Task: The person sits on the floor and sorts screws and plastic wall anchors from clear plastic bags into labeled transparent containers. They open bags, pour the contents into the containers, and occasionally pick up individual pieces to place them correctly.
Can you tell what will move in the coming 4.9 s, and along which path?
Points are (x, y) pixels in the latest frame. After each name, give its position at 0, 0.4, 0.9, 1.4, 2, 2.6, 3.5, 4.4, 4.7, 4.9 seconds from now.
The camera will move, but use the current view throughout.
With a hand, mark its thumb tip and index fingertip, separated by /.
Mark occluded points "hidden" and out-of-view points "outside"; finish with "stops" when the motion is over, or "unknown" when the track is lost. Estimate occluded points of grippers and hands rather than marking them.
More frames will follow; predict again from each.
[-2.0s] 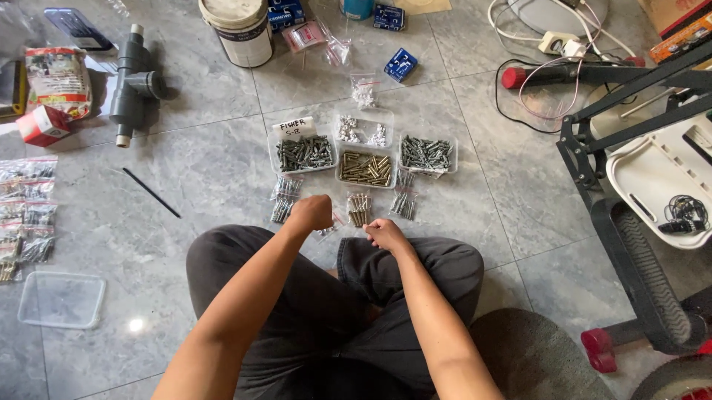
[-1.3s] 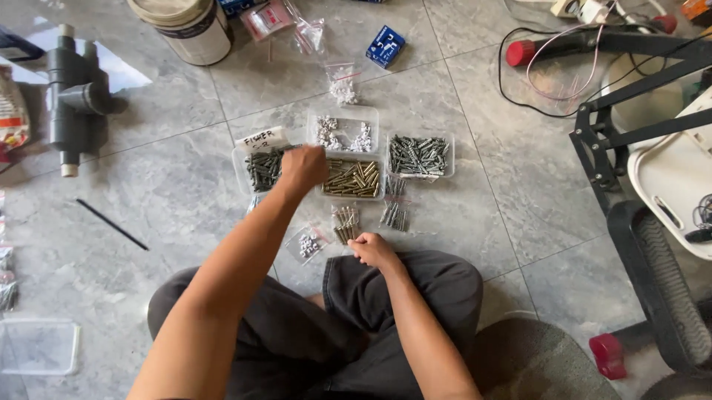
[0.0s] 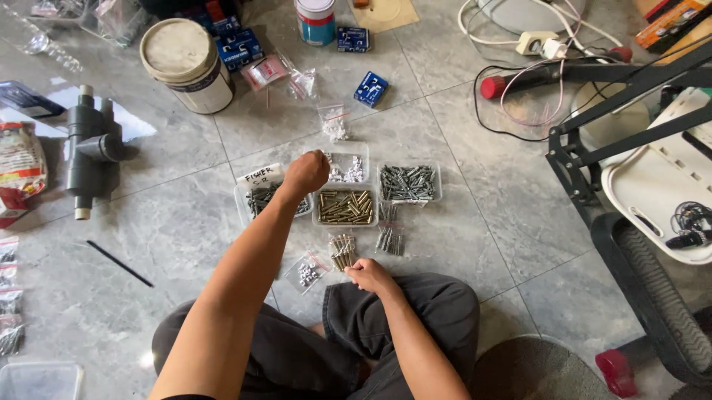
left hand: (325, 161)/(322, 166) (331, 163)/(328, 171) (336, 163)/(338, 166) (333, 165)/(335, 162) (327, 218)/(327, 210) (307, 346)/(316, 334) (314, 271)/(316, 266) (320, 271)/(311, 268) stops
right hand: (347, 272)/(353, 277) (348, 273)/(354, 280) (347, 274)/(354, 280) (357, 266)/(359, 269) (355, 271)/(359, 272) (356, 274)/(361, 274) (356, 248)/(360, 252) (334, 164)/(337, 161) (326, 193)/(325, 191) (320, 233)/(320, 230)

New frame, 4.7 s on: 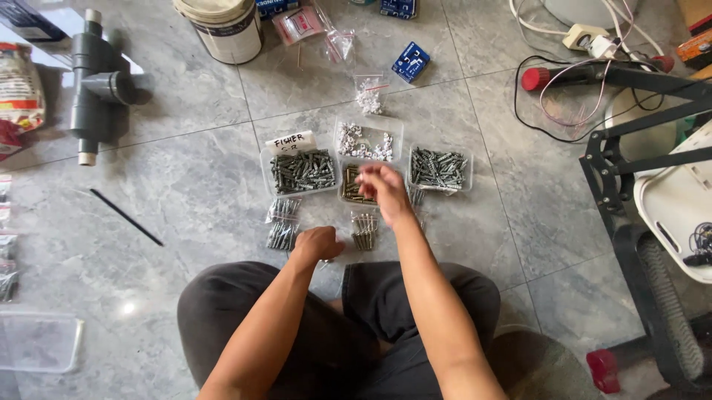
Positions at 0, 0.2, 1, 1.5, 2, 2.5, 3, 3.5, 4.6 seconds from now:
left hand: (341, 245)/(329, 241) (342, 248)/(329, 244) (334, 249)/(322, 246) (328, 242)/(316, 245) (331, 245)/(321, 250) (333, 245)/(322, 251) (334, 243)/(323, 248) (335, 230)/(326, 235) (326, 227)/(330, 232)
right hand: (364, 172)/(361, 170) (355, 213)/(353, 209) (351, 257)/(350, 255) (330, 251)/(332, 253) (354, 181)/(358, 183) (348, 154)/(354, 149) (357, 151)/(365, 146) (358, 202)/(355, 196) (331, 258)/(334, 255)

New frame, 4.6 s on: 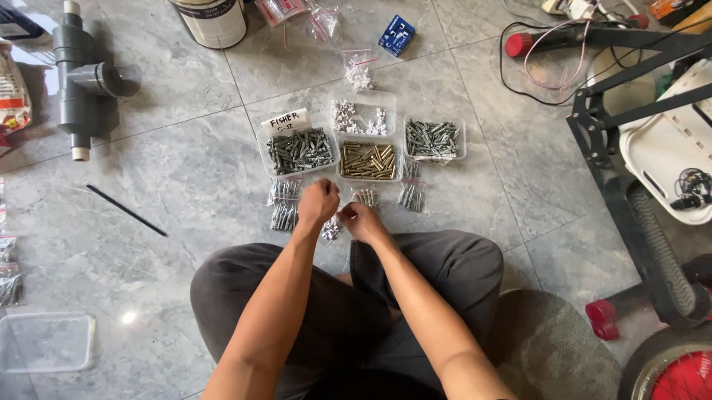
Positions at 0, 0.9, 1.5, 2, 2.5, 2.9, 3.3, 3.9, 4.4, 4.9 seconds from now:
left hand: (333, 186)/(337, 192) (335, 194)/(345, 192) (336, 195)/(342, 193) (335, 194)/(342, 191) (331, 191)/(335, 190) (332, 172)/(335, 169) (355, 129)/(356, 125) (366, 123)/(361, 116) (369, 131)/(371, 145) (362, 208)/(358, 205)
right hand: (339, 218)/(341, 215) (347, 127)/(345, 121) (365, 108)/(365, 104) (358, 186)/(353, 181) (338, 225)/(340, 226) (384, 242)/(390, 253) (406, 221)/(401, 228) (406, 214)/(396, 222) (404, 209)/(394, 220) (407, 212)/(398, 224)

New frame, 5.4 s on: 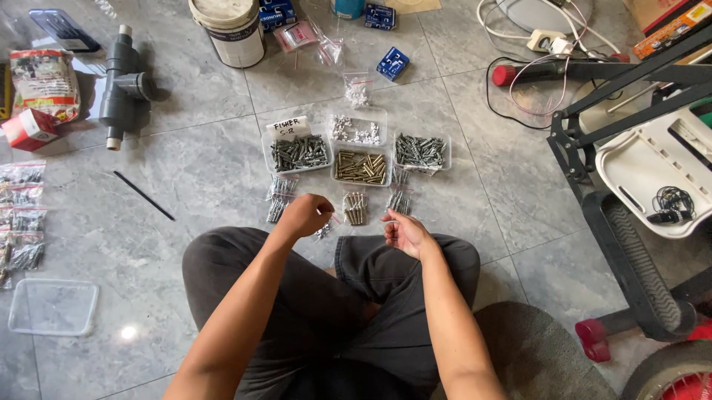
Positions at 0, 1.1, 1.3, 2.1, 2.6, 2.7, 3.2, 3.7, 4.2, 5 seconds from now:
small zip bag of white clips: (323, 231) (323, 231) (323, 231) (323, 231) (323, 231) (323, 231) (323, 231) (323, 231) (336, 218) (330, 223)
left hand: (329, 215)/(330, 212) (338, 135)/(341, 136) (345, 131)/(345, 134) (351, 129)/(354, 122) (359, 124)/(355, 111) (358, 132)/(355, 121) (343, 206)/(344, 186) (328, 232)/(332, 211) (327, 217)/(328, 203) (336, 182)/(336, 183)
right hand: (389, 208)/(383, 219) (384, 205)/(379, 215) (385, 203)/(379, 212) (384, 209)/(379, 218) (384, 206)/(378, 217) (380, 205)/(376, 216) (343, 235)/(352, 225) (344, 235)/(343, 225) (336, 231)/(344, 221) (346, 226)/(351, 223)

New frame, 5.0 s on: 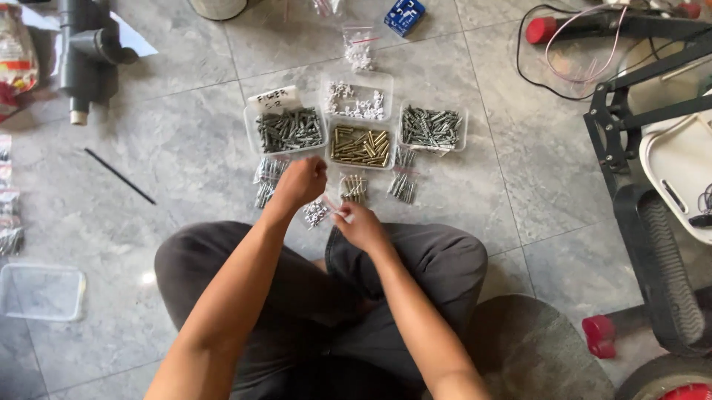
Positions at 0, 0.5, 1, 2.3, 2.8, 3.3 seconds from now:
left hand: (322, 172)/(324, 170) (359, 108)/(365, 106) (372, 106)/(370, 105) (342, 317)/(350, 309) (329, 244)/(329, 234) (320, 203)/(320, 204)
right hand: (334, 219)/(341, 213) (347, 227)/(352, 227) (346, 222)/(352, 225) (361, 216)/(362, 216) (356, 220)/(358, 219) (353, 223)/(358, 221)

